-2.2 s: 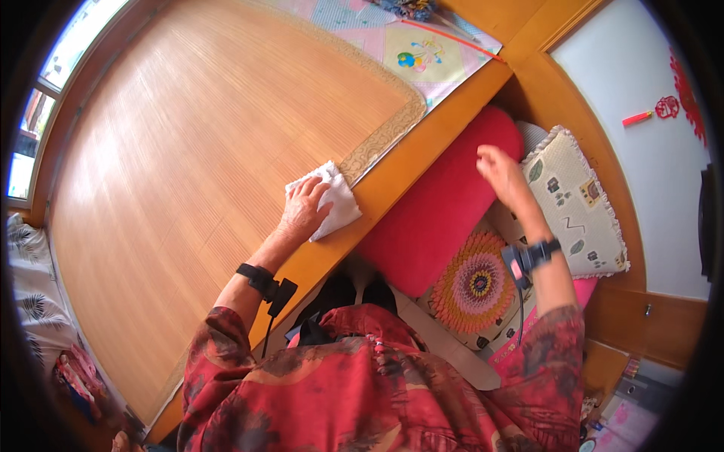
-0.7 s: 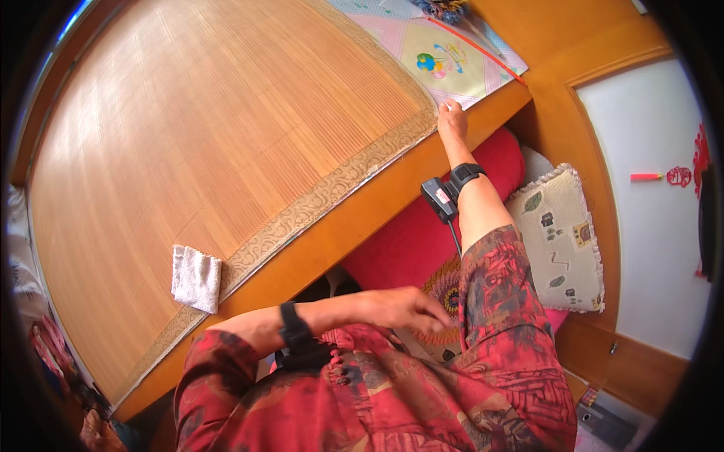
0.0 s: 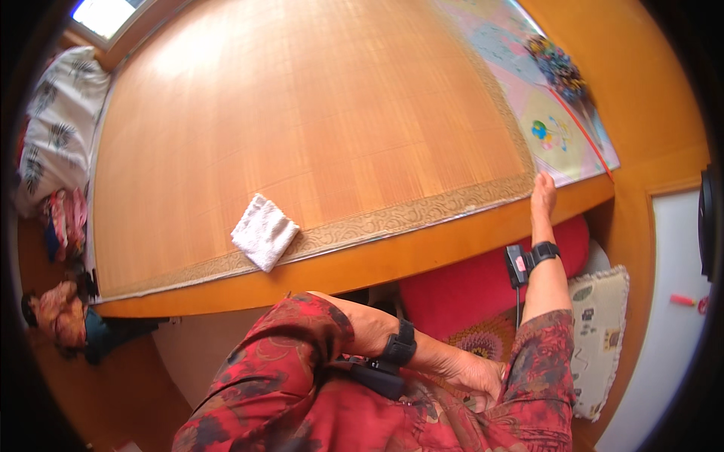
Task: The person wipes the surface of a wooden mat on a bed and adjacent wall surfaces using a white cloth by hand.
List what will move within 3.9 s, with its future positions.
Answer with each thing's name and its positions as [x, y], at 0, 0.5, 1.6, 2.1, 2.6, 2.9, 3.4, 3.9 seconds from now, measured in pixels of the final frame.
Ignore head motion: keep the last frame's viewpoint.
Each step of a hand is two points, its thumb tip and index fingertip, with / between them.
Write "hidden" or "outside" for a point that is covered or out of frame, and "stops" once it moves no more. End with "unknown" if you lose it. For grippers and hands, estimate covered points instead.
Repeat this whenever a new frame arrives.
folded white cloth: [265, 232] [265, 232] [265, 232] [265, 232] [255, 216] [277, 189] [315, 188] [289, 194]
left hand: [499, 404]/[505, 403] [519, 392]/[542, 379] [497, 379]/[506, 380] [346, 217]/[355, 210] [300, 207]/[289, 184] [327, 185]/[318, 160] [324, 201]/[329, 173] [308, 222]/[301, 190]
right hand: [533, 169]/[536, 167] [526, 146]/[529, 142] [511, 149]/[515, 142] [500, 174]/[505, 171] [499, 174]/[506, 160] [481, 177]/[490, 164] [517, 162]/[510, 152] [493, 172]/[500, 156]

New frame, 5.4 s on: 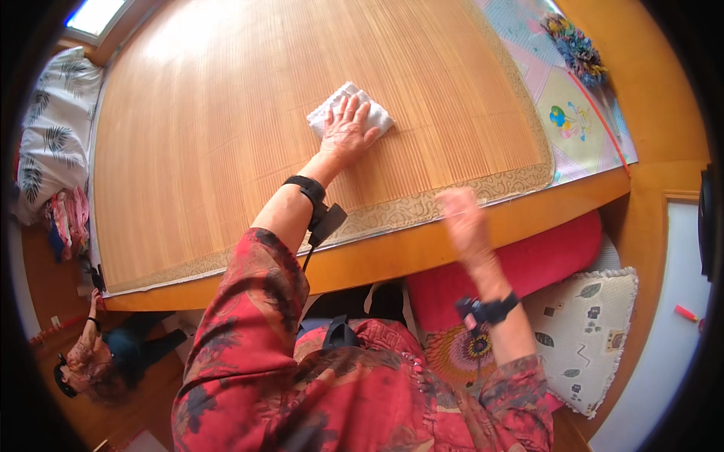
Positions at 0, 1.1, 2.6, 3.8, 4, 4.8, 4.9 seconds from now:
folded white cloth: [350, 116] [305, 206] hidden [295, 167] [295, 166] [251, 184] [306, 165]
left hand: [375, 127]/[363, 101] [338, 218]/[332, 188] unknown
right hand: [472, 188]/[470, 183] [279, 397]/[273, 394] [248, 330]/[228, 324] [273, 332]/[260, 333] [284, 345]/[267, 328] [503, 183]/[509, 166] [508, 188]/[514, 171]

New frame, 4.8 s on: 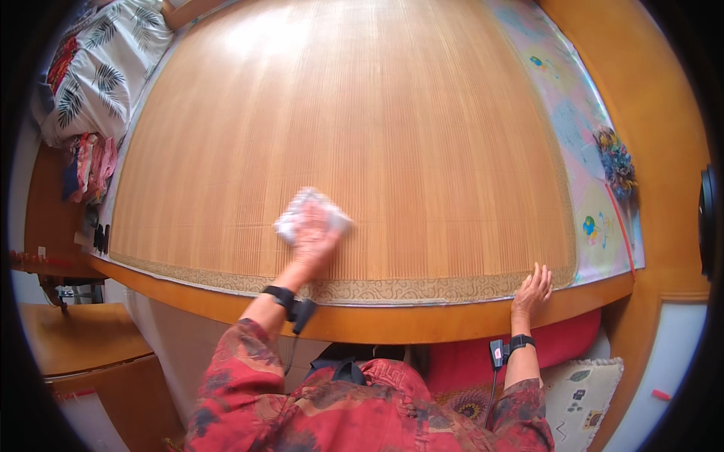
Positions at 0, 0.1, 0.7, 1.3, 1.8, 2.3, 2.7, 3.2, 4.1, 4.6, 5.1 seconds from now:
folded white cloth: [312, 220] [376, 223] [338, 140] [231, 251] [411, 257] [260, 262] [264, 202] [286, 158] [325, 93] [293, 201] [310, 234]
left hand: [331, 236]/[321, 211] [398, 247]/[394, 217] [359, 156]/[347, 132] [248, 247]/[232, 232] [426, 286]/[432, 257] [282, 265]/[264, 245] [283, 197]/[266, 183] unknown
right hand: [528, 275]/[537, 261] [531, 280]/[540, 266] [529, 288]/[536, 273] [528, 282]/[536, 267] [519, 272]/[529, 259] [524, 273]/[533, 260] [521, 281]/[531, 268] [515, 284]/[526, 271] [511, 284]/[523, 270] [518, 278]/[526, 266] [583, 263]/[582, 254]

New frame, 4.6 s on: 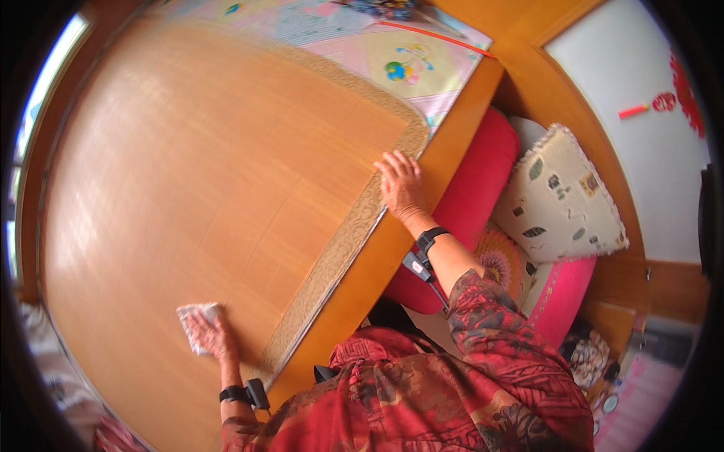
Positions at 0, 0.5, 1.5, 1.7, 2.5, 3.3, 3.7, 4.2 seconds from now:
folded white cloth: [200, 328] [230, 331] [235, 322] [231, 323] [266, 358] [298, 327] [285, 355] [254, 410]
left hand: [205, 325]/[186, 319] [249, 327]/[226, 320] [250, 323]/[227, 317] [250, 323]/[226, 317] [302, 353]/[275, 344] [329, 340]/[304, 326] [316, 352]/[296, 338] [260, 401]/[244, 404]
right hand: [377, 180]/[371, 165] [413, 106]/[405, 99] [354, 154]/[352, 139] [323, 191]/[318, 173] unknown

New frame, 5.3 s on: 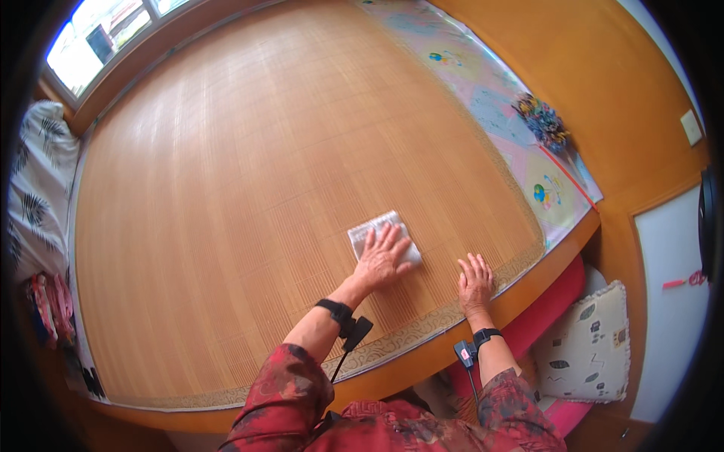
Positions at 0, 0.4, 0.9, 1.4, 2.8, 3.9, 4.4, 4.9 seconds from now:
folded white cloth: [385, 242] [385, 262] [387, 267] [484, 167] [503, 246] [466, 289] [412, 330] [407, 342]
left hand: [401, 256]/[397, 229] [284, 254]/[271, 239] [276, 264]/[259, 250] [284, 272]/[265, 256] [280, 260]/[266, 245] [269, 247]/[258, 235] [284, 256]/[279, 238] [289, 292]/[273, 268]
right hand: [465, 277]/[465, 262] [461, 275]/[462, 261] [384, 283]/[384, 257] [461, 172]/[469, 155] [476, 254]/[486, 235] [468, 296]/[468, 286] [393, 352]/[392, 341] [390, 359]/[386, 357]

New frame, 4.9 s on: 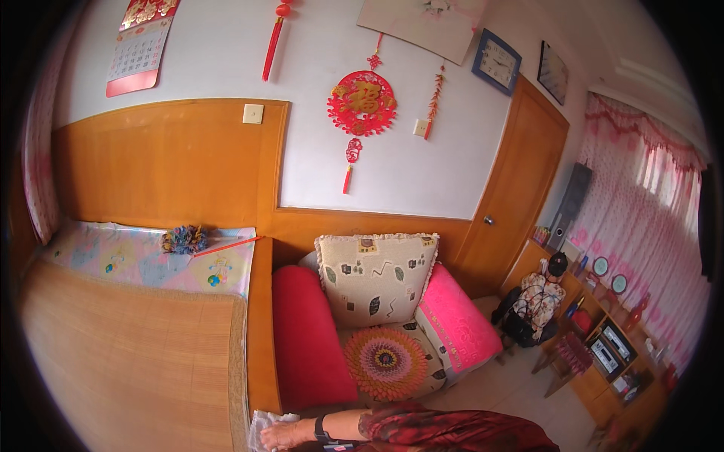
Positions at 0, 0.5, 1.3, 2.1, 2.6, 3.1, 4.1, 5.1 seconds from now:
right hand: [271, 446]/[269, 449] [276, 447]/[270, 450] [282, 448]/[276, 448] outside/[277, 450] stops

